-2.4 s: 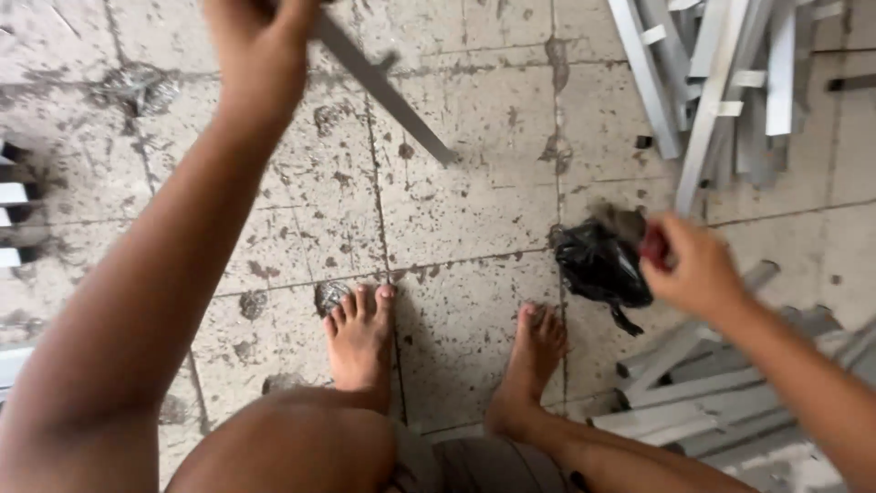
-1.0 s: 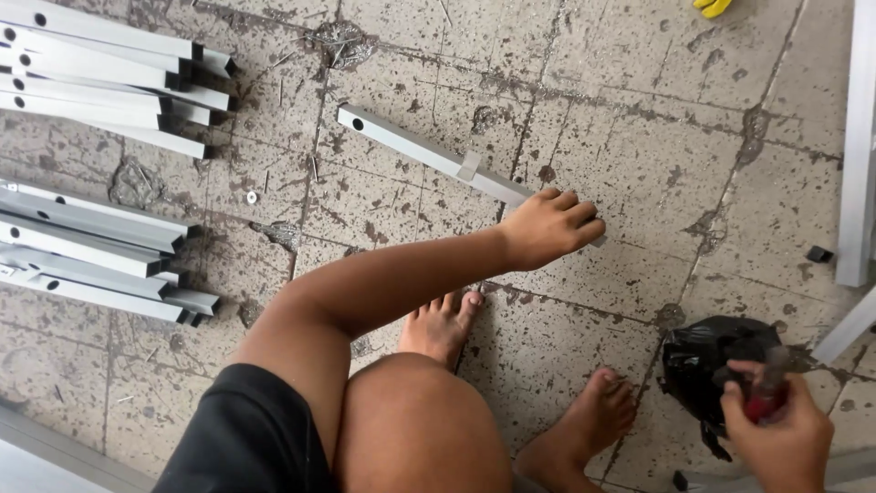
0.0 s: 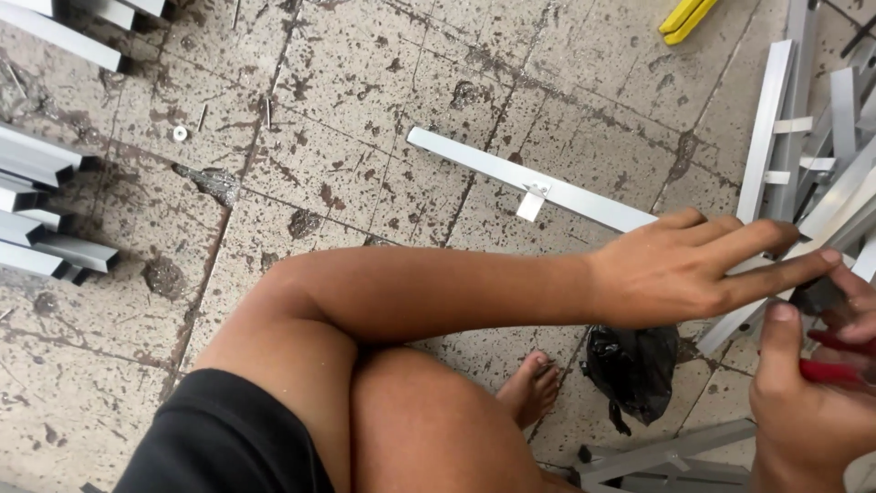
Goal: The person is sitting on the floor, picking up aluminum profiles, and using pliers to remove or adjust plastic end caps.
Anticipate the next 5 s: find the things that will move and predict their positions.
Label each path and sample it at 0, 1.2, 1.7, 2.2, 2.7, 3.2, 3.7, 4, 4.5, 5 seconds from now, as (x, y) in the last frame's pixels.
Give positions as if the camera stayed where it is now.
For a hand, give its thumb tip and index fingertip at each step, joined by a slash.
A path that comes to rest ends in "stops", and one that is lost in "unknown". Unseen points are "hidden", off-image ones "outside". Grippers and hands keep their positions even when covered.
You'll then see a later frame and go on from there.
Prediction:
red-handled pliers: (835, 364) outside outside outside outside (875, 361) (618, 377) (594, 359) (591, 364) (591, 353)
square aluminum tube with tab: (589, 205) (737, 223) (699, 212) (691, 206) (725, 222) (709, 106) outside outside stops
square aluminum tube with tab: (764, 130) (764, 130) (764, 130) (764, 130) (764, 130) (764, 130) (764, 130) (800, 204) outside hidden
black plastic end cap: (816, 294) outside outside outside (874, 320) (728, 130) (679, 67) (639, 78) stops
left hand: (736, 252)/(825, 256) (811, 318)/outside (798, 332)/outside (787, 335)/outside (794, 321)/outside (750, 128)/(766, 90) (628, 53)/(699, 26) (700, 244)/(744, 258) (775, 279)/(821, 295) outside
right hand: (792, 302)/(833, 332) outside outside outside outside (810, 348)/(841, 347) (619, 387)/(632, 373) (597, 371)/(613, 361) stops

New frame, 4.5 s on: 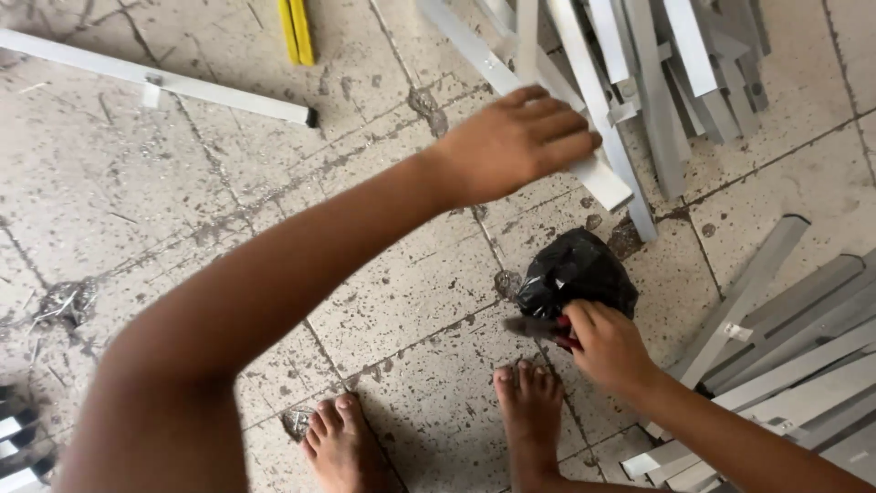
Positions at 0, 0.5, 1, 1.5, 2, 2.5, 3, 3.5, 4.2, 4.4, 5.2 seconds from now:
red-handled pliers: (552, 330) (552, 314) (572, 328) outside outside hidden outside outside outside outside outside
square aluminum tube with tab: (513, 93) hidden hidden hidden outside outside outside (269, 491) (344, 431) (295, 455) outside
left hand: (552, 165)/(589, 151) (224, 344)/(193, 281) (189, 366)/(168, 308) outside outside outside/(344, 469) (429, 474)/(416, 458) outside/(447, 491) outside outside/(454, 485) outside
right hand: (573, 335)/(568, 317) (574, 325)/(573, 313) (587, 337)/(591, 324) outside outside outside outside outside/(528, 492) outside outside outside

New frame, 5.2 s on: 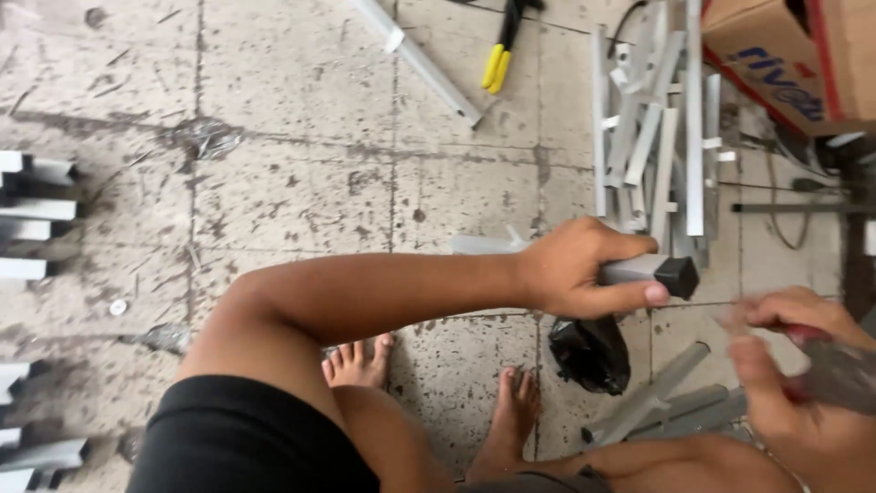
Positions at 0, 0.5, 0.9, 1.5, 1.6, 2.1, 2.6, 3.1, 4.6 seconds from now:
red-handled pliers: (814, 367) (792, 329) (821, 356) (682, 308) (744, 295) (588, 356) (571, 367) (566, 339) (782, 387)
square aluminum tube with tab: (561, 260) (527, 248) (549, 251) (554, 261) (576, 252) (347, 157) (370, 169) (563, 208) (607, 287)
black plastic end cap: (677, 277) (667, 274) (644, 283) (634, 276) (635, 250) (246, 97) (264, 109) (487, 151) hidden
left hand: (659, 299)/(627, 289) (644, 296)/(630, 297) (634, 319)/(627, 301) (636, 303)/(636, 296) (619, 267)/(621, 267) (324, 134)/(289, 133) (453, 238)/(466, 207) (590, 271)/(603, 243) (657, 327)/(639, 302)
right hand: (726, 327)/(746, 328) (758, 339)/(773, 324) (723, 348)/(738, 348) (708, 334)/(727, 326) (729, 308)/(746, 303) (593, 370)/(601, 360) (573, 373)/(587, 365) (580, 338)/(582, 329) (673, 335)/(733, 350)

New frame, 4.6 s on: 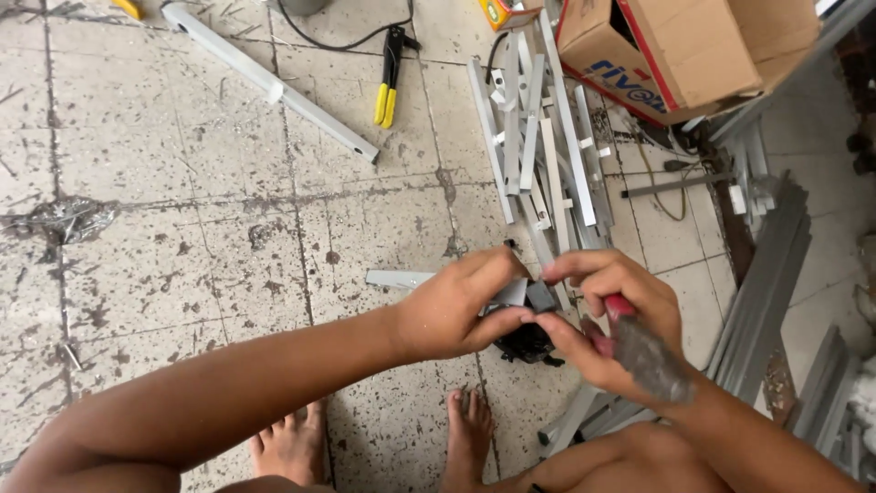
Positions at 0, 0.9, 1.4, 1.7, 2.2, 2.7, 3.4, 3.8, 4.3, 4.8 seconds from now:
red-handled pliers: (632, 342) (626, 304) (689, 329) (772, 291) (664, 311) (562, 320) (512, 354) (520, 350) (676, 283) (636, 268)
square aluminum tube with tab: (452, 286) (445, 281) (431, 283) (435, 283) (444, 288) (386, 176) (287, 111) stops
square aluminum tube with tab: hidden hidden hidden hidden hidden hidden (517, 137) (555, 143) (480, 268) (412, 263)
black plastic end cap: (542, 296) (557, 298) (545, 291) (538, 290) (556, 300) (539, 196) (394, 161) stops
black plastic end cap: hidden hidden hidden hidden hidden hidden hidden hidden (604, 280) (551, 257)
left hand: (531, 314)/(517, 294) (538, 324)/(532, 306) (532, 309)/(517, 295) (537, 327)/(516, 296) (539, 318)/(537, 291) (492, 210)/(491, 170) (509, 197)/(537, 189) (594, 166)/(611, 142) (586, 291)/(579, 249) (528, 282)/(523, 242)
right hand: (544, 318)/(590, 319) (549, 328)/(595, 305) (623, 330)/(630, 318) (671, 293)/(681, 299) (621, 327)/(631, 312) (564, 335)/(562, 324) (523, 360)/(526, 347) (536, 357)/(535, 346) (620, 283)/(648, 277) (549, 275)/(587, 275)

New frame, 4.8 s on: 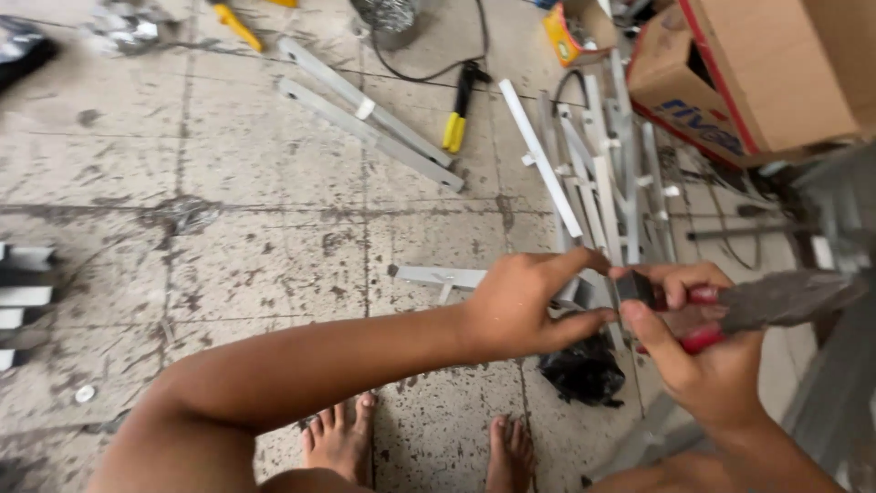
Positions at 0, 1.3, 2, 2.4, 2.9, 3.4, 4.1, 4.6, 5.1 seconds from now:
red-handled pliers: (725, 310) (643, 341) (651, 324) (776, 311) (685, 328) (577, 379) (575, 372) (720, 333) (732, 322)
square aluminum tube with tab: (493, 282) (497, 294) (487, 287) (488, 288) (511, 265) (292, 219) (308, 249) (470, 242) (558, 277)
black plastic end cap: (634, 290) (596, 305) (584, 306) (588, 305) (589, 260) (168, 167) (188, 210) hidden hidden
black plastic end cap: hidden hidden hidden hidden hidden hidden hidden (673, 340) (626, 273)
left hand: (608, 312)/(604, 274) (594, 328)/(584, 315) (585, 311)/(561, 314) (583, 311)/(570, 318) (568, 271)/(568, 276) (272, 178)/(245, 201) (393, 291)/(398, 262) (551, 247)/(545, 228) (588, 298)/(591, 287)
right hand: (630, 307)/(672, 312) (585, 329)/(609, 299) (655, 343)/(653, 336) (680, 337)/(671, 321) (670, 344)/(674, 335) (581, 393)/(587, 375) (578, 397)/(585, 377) (677, 341)/(685, 338) (623, 297)/(677, 307)

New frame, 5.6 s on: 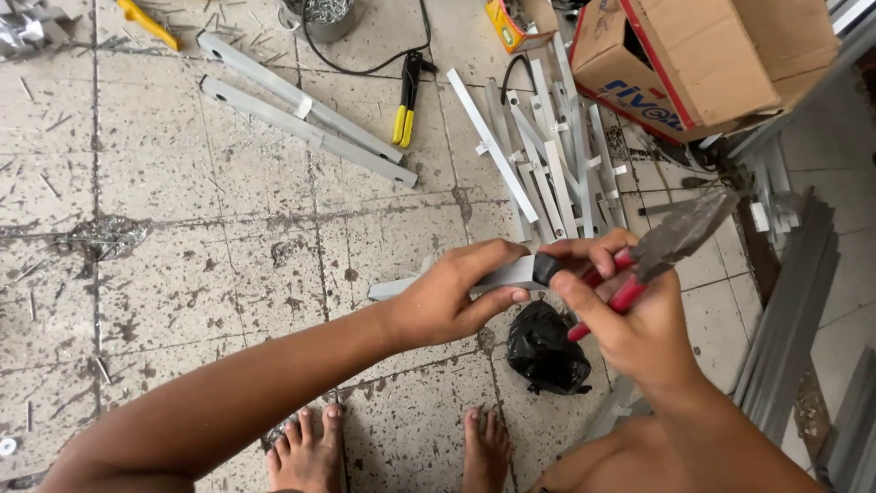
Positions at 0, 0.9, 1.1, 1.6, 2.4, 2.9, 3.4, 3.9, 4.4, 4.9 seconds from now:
red-handled pliers: (643, 260) (739, 306) (636, 360) (666, 314) (656, 302) (625, 303) (592, 311) (704, 328) (581, 343) (542, 377)
square aluminum tube with tab: (458, 281) (463, 305) (458, 296) (464, 289) (460, 298) (446, 289) (440, 294) (450, 305) (480, 218) (341, 177)
black plastic end cap: (547, 270) (642, 275) (580, 294) (572, 286) (562, 298) (546, 284) (532, 296) (548, 319) (615, 209) hidden
left hand: (525, 296)/(529, 278) (528, 330)/(536, 312) (527, 316)/(533, 292) (533, 311)/(538, 284) (553, 328)/(542, 311) (535, 299)/(519, 301) (536, 332)/(522, 311) (545, 345)/(534, 334) (521, 236)/(524, 213) (445, 247)/(457, 190)
right hand: (561, 281)/(594, 281) (632, 296)/(673, 288) (580, 317)/(597, 316) (582, 306)/(614, 302) (565, 325)/(609, 299) (624, 324)/(619, 312) (632, 344)/(633, 311) (640, 332)/(661, 320) (587, 369)/(584, 356) (551, 387)/(557, 374)

